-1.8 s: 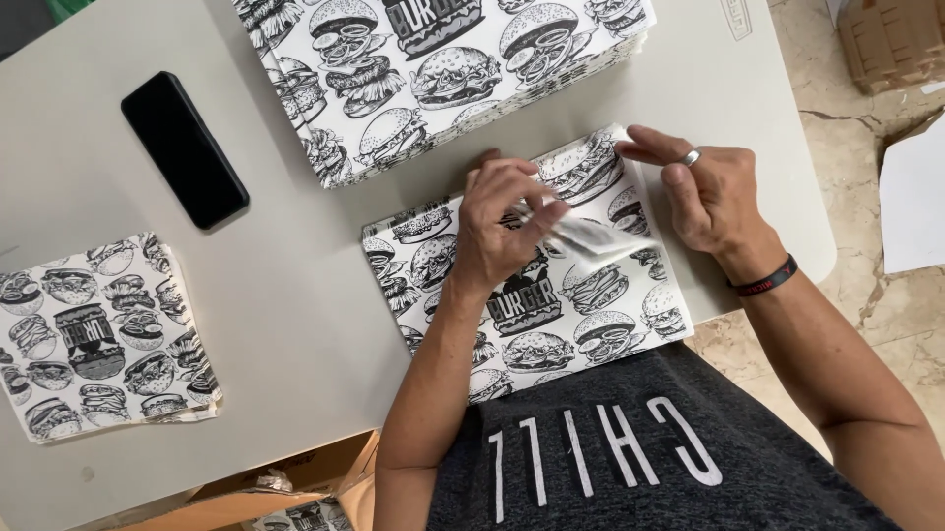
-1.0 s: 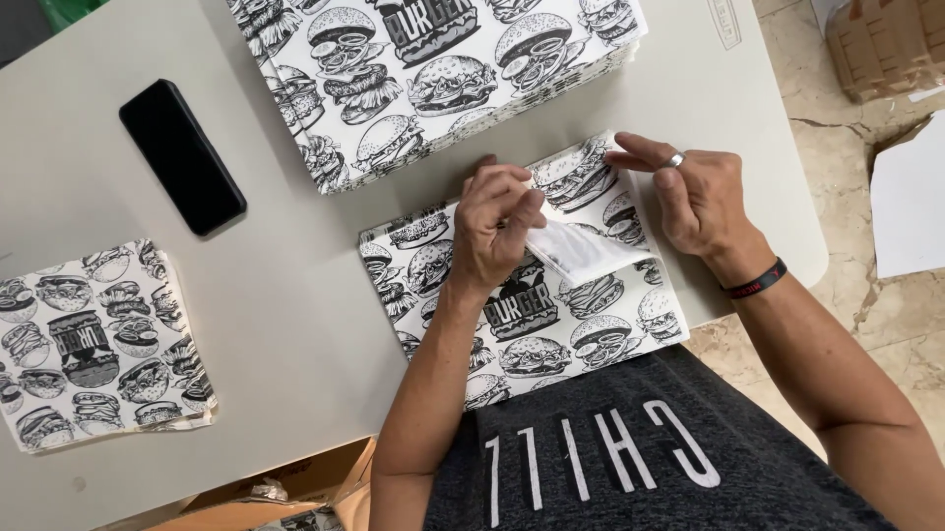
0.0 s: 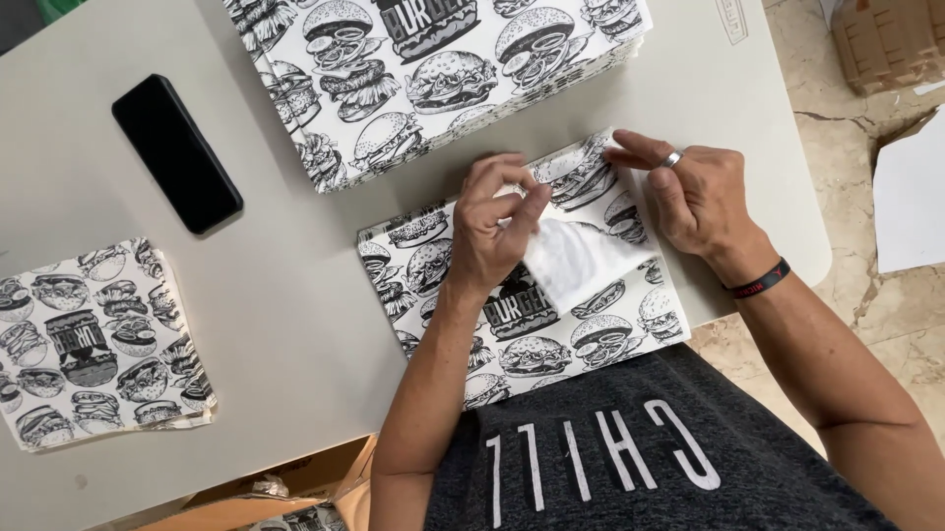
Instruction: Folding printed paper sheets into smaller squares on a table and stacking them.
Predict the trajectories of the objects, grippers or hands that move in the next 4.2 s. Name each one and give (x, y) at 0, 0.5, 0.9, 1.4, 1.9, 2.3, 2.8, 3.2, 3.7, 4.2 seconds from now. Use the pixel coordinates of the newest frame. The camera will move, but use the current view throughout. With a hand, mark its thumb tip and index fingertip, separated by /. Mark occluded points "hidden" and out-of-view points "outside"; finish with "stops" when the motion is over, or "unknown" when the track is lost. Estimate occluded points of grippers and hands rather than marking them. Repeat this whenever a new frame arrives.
left hand: (553, 192)/(531, 229) (543, 187)/(533, 198) (560, 188)/(525, 223) (553, 184)/(534, 223) (561, 188)/(527, 224) (560, 189)/(534, 212) (562, 196)/(560, 169) (570, 203)/(566, 187) (567, 229)/(561, 234) (534, 190)/(549, 163)
right hand: (658, 167)/(611, 131) (674, 170)/(618, 125) (652, 182)/(605, 141) (660, 165)/(613, 132) (692, 167)/(640, 120) (625, 190)/(620, 191) (619, 197)/(623, 200) (609, 196)/(623, 201) (614, 186)/(612, 180) (614, 230)/(607, 241)

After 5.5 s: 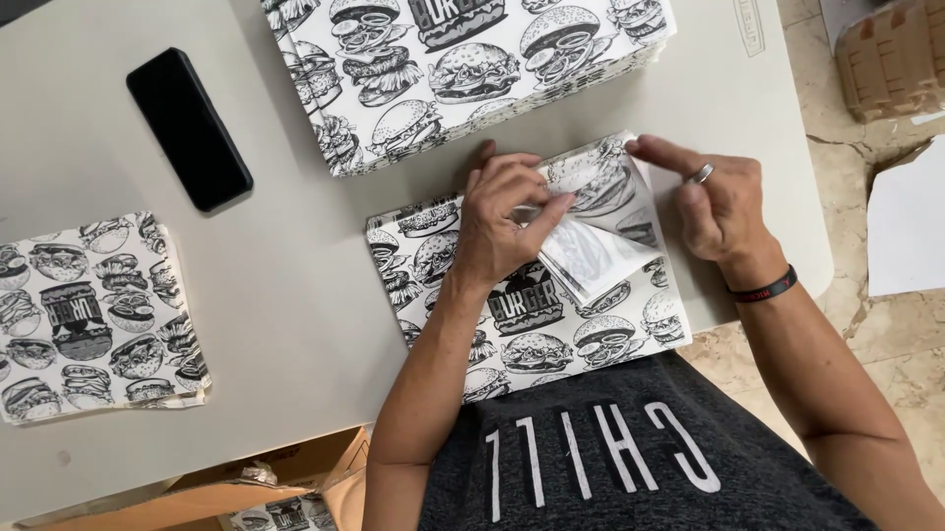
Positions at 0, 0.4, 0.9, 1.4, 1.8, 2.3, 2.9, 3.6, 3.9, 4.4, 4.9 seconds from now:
left hand: (570, 200)/(542, 215) (564, 193)/(542, 230) (574, 193)/(539, 221) (577, 197)/(546, 216) (566, 195)/(544, 229) (576, 196)/(543, 218) (575, 204)/(556, 195) (568, 193)/(545, 174) (571, 182)/(538, 220) stops
right hand: (686, 188)/(636, 140) (679, 175)/(634, 138) (655, 191)/(615, 153) (702, 172)/(649, 124) (685, 181)/(641, 136) (664, 181)/(628, 143) (699, 169)/(645, 126) (693, 173)/(646, 123) (668, 177)/(627, 136) (685, 180)/(641, 132) (661, 183)/(619, 142)

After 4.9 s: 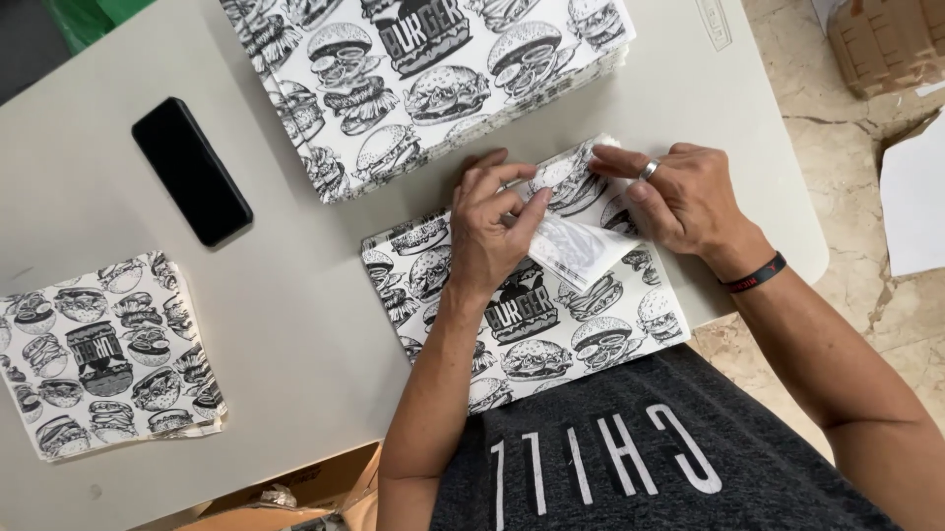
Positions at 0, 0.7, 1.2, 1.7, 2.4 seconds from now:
right hand: (633, 182)/(592, 146) (637, 177)/(597, 143) (658, 176)/(612, 136) (636, 190)/(595, 157) (635, 186)/(596, 158)

